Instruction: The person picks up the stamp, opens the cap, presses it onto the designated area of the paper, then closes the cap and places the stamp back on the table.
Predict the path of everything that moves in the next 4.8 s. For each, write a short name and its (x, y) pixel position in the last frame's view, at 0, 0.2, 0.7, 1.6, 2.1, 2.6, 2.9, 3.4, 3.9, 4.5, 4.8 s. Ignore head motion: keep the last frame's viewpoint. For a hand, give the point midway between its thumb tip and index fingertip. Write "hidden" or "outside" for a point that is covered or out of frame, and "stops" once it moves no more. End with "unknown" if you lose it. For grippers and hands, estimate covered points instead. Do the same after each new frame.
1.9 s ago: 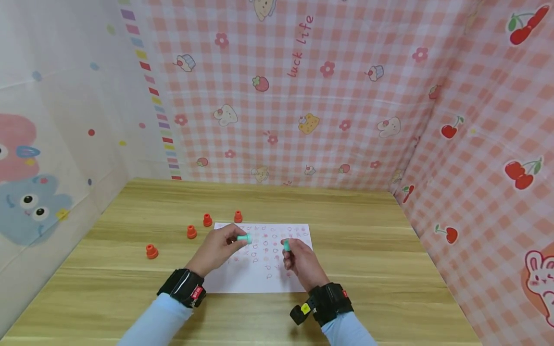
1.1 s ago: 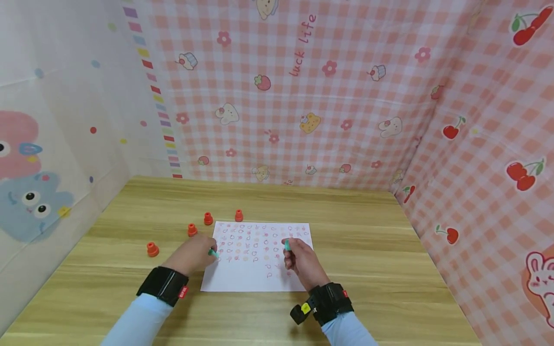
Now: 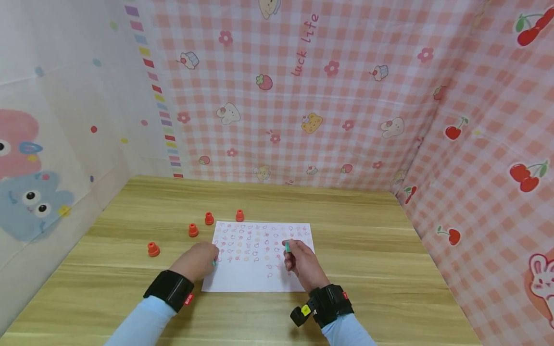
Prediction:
mint green stamp: (214, 263) (214, 264) hidden hidden hidden hidden (214, 253) (230, 238) (249, 237) (265, 244) (271, 245)
left hand: (216, 259) (217, 259) (217, 258) (217, 258) (217, 260) (217, 259) (218, 251) (235, 238) (253, 238) (268, 242) (273, 244)

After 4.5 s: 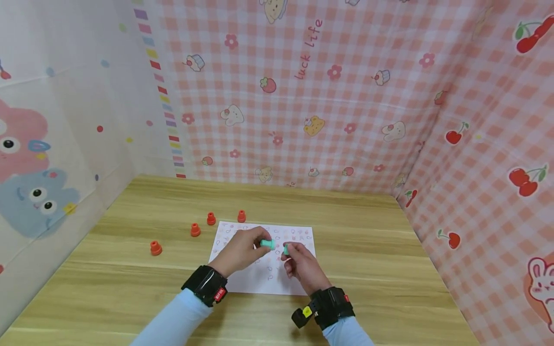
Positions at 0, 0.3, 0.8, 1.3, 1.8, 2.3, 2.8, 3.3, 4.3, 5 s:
mint green stamp: (267, 244) (273, 246) (276, 247) (278, 248) (278, 248) (276, 247) (276, 246) (261, 244) (208, 235) (194, 243)
mint green stamp cap: (286, 251) (285, 250) (283, 249) (285, 250) (285, 249) (283, 248) (283, 249) (268, 246) hidden hidden
left hand: (270, 243) (275, 244) (278, 246) (281, 248) (282, 247) (278, 246) (278, 246) (265, 243) (215, 236) (198, 243)
right hand: (284, 241) (283, 242) (282, 242) (283, 243) (284, 242) (280, 241) (279, 241) (286, 242) (297, 259) (297, 261)

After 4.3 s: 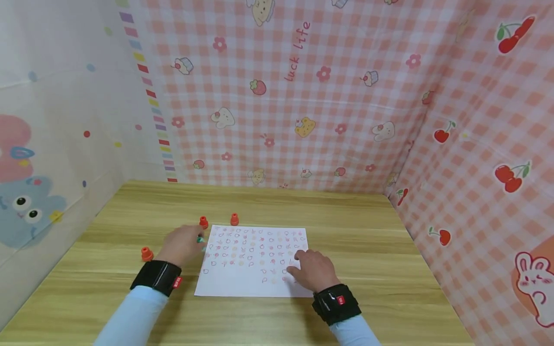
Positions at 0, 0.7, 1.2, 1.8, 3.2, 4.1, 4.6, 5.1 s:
mint green stamp: (200, 239) (185, 248) stops
red stamp: (146, 254) (146, 254) hidden hidden (150, 252) (158, 233) (171, 230) (189, 233)
red stamp cap: (147, 259) (147, 259) hidden hidden hidden hidden hidden (193, 236)
left hand: (207, 240) (190, 248) (190, 241) (172, 235) (153, 248) (164, 235) (178, 231) (195, 234)

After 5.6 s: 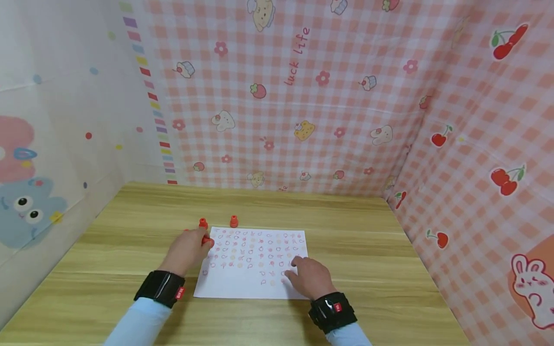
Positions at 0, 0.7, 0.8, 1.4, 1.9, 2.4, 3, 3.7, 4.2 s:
red stamp: (207, 240) (234, 246) (240, 246) (263, 254) (270, 260) (271, 259) (271, 258) (271, 254) (260, 247)
red stamp cap: (211, 242) (240, 247) (245, 246) (270, 254) (276, 260) (277, 259) (277, 258) (277, 255) hidden
left hand: (213, 240) (238, 246) (243, 246) (266, 255) (273, 260) (274, 259) (273, 256) (273, 252) (264, 245)
right hand: (287, 266) (282, 260) (282, 259) (278, 251) (275, 252) (276, 251) (275, 250) (278, 248) (282, 245)

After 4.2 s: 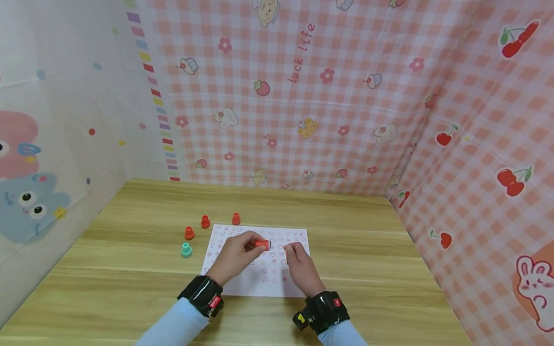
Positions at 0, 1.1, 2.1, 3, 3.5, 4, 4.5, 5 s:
red stamp: (262, 245) (221, 251) (205, 274) hidden hidden hidden hidden hidden
left hand: (266, 243) (227, 251) (208, 275) (211, 271) stops

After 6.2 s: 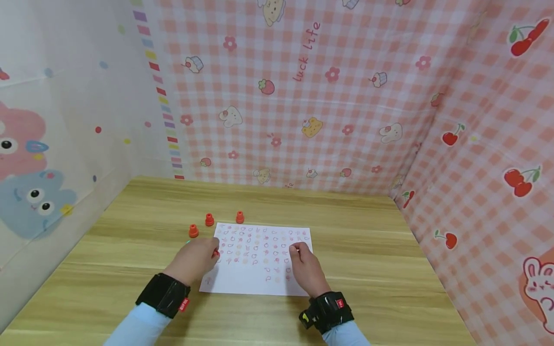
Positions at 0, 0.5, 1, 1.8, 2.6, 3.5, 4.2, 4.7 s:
red stamp: (216, 254) (236, 242) (256, 244) (276, 249) (278, 252) (276, 249) (274, 243) (236, 221)
red stamp cap: hidden hidden hidden (286, 252) (284, 253) (282, 251) (281, 245) (242, 224)
left hand: (219, 253) (241, 243) (259, 244) (278, 248) (280, 252) (279, 249) (277, 243) (242, 220)

